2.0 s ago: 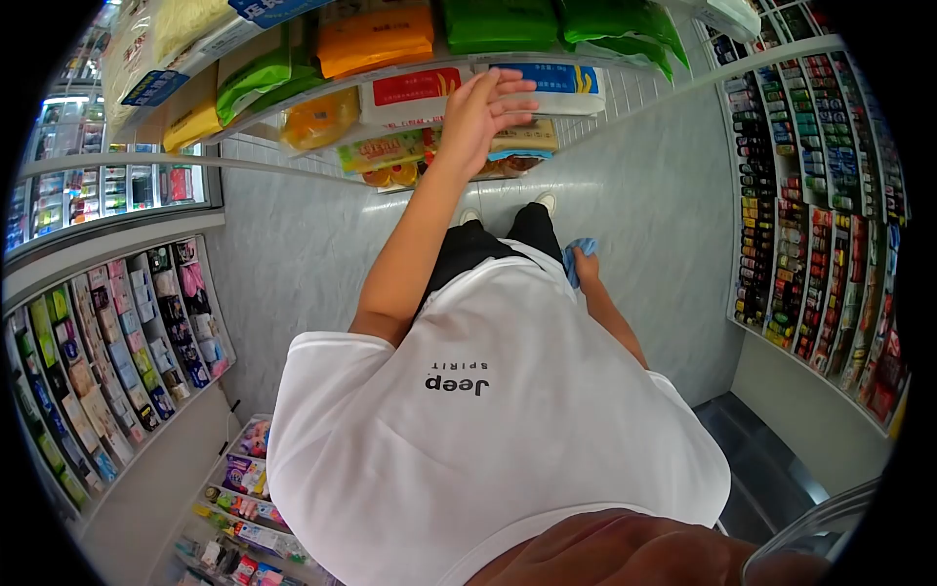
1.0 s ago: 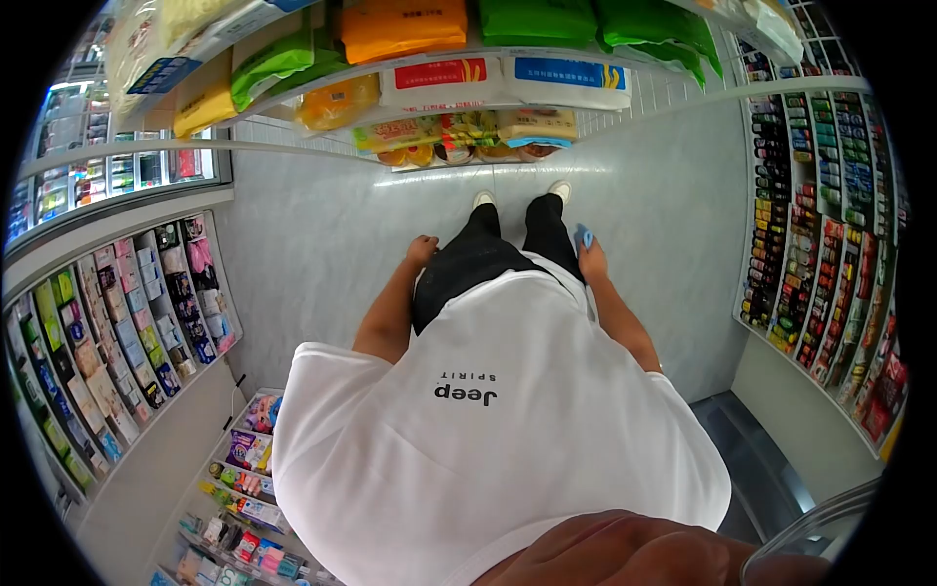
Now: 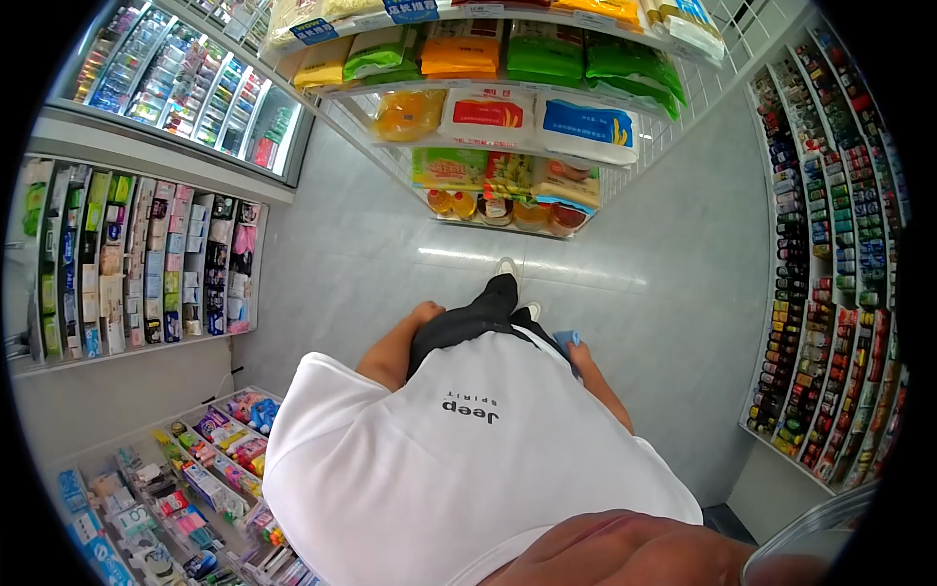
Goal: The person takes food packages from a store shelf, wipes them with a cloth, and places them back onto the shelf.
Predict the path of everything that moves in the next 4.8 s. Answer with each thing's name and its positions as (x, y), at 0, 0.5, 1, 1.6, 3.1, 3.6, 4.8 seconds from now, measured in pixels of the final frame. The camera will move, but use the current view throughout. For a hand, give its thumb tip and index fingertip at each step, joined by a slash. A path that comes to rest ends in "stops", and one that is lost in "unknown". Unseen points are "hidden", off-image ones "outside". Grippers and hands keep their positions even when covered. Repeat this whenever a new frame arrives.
blue cleaning cloth: (565, 343) (562, 346) (550, 330) (551, 325) (549, 317) stops
left hand: (444, 308)/(439, 313) (437, 309)/(432, 314) (425, 298)/(423, 303) (428, 291)/(426, 296) (437, 91)/(441, 87) (450, 69)/(459, 72) (421, 89)/(451, 85)
right hand: (565, 340)/(567, 341) (560, 347)/(561, 348) (546, 330)/(548, 332) (545, 327)/(548, 329) (548, 318)/(550, 321) stops

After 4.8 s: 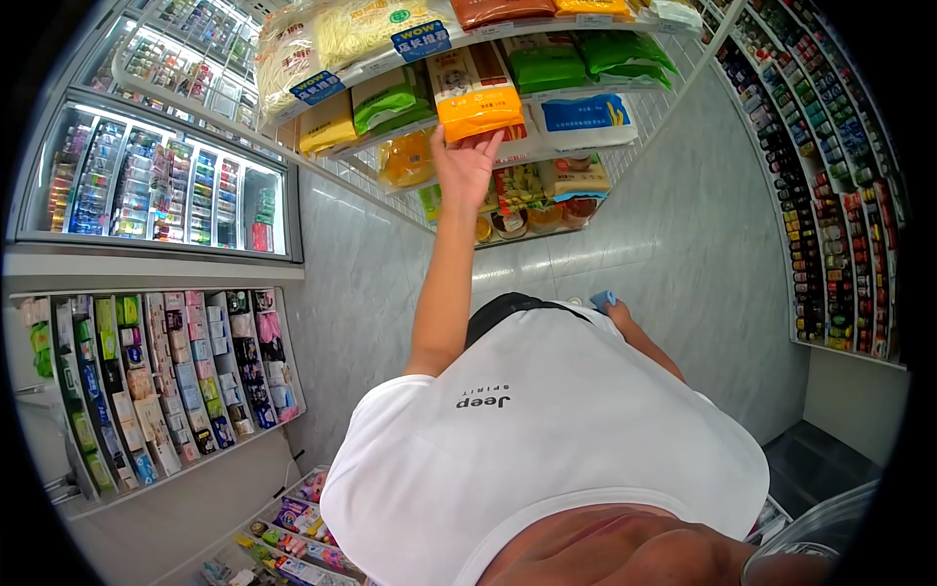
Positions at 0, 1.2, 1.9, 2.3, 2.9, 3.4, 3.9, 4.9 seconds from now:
orange and white noodle package: (474, 88) (485, 117) (483, 133) stops
blue cleaning cloth: (603, 300) (559, 157) (547, 150) (538, 115) (461, 109) (464, 92) (487, 169) (464, 81)
left hand: (444, 125)/(467, 114) (481, 149)/(482, 141) (445, 151)/(486, 142) (447, 152)/(491, 135) (447, 152)/(495, 135) (445, 148)/(496, 129) (451, 159)/(495, 140) (440, 145)/(491, 127)
right hand: (603, 302)/(604, 302) (574, 151)/(561, 147) (538, 153)/(533, 148) (527, 140)/(527, 117) (475, 144)/(442, 109) (470, 131)/(441, 104) (505, 211)/(467, 185) (469, 115)/(455, 84)

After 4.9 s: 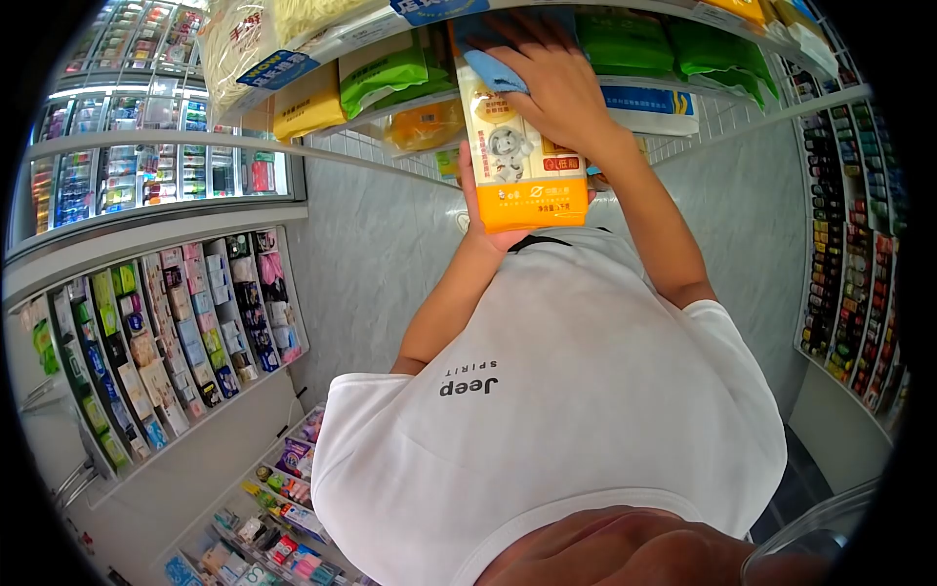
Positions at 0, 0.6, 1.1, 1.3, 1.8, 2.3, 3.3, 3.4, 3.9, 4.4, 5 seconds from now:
orange and white noodle package: (521, 125) (521, 124) (519, 126) (516, 122) (522, 119) (518, 121) (519, 141) (516, 145) (550, 171) (602, 186) (593, 179)
blue cleaning cloth: (504, 50) (472, 33) (482, 48) (488, 115) (514, 210) (566, 159) (595, 132) (592, 132) hidden hidden hidden
left hand: (462, 140)/(535, 117) (459, 138)/(547, 116) (457, 140)/(531, 115) (458, 148)/(522, 123) (463, 140)/(553, 119) (462, 149)/(526, 124) (502, 191)/(508, 153) (505, 197)/(509, 159) (517, 223)/(538, 187) (554, 227)/(581, 193) (552, 210)/(583, 187)
right hand: (508, 103)/(490, 53) (470, 56)/(458, 14) (487, 102)/(479, 68) (500, 173)/(461, 136) (528, 252)/(490, 242) (567, 198)/(559, 153) (612, 122)/(572, 110) (607, 119)/(568, 107) (600, 122)/(556, 115) unknown

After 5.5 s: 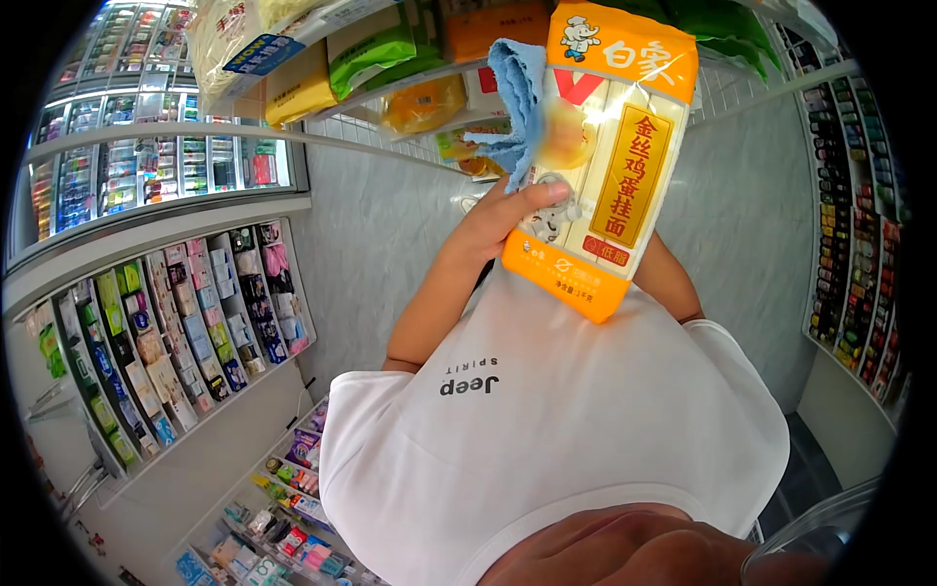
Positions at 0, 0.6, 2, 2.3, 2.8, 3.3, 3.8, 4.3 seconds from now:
orange and white noodle package: (603, 158) (602, 159) (510, 139) (512, 141) (522, 138) (532, 134) (520, 133) (519, 156)
blue cleaning cloth: hidden hidden (573, 108) (531, 129) (536, 45) (502, 227) (524, 229) (525, 48)
left hand: (558, 188)/(571, 164) (571, 204)/(560, 181) (457, 127)/(513, 95) (470, 118)/(536, 96) unknown

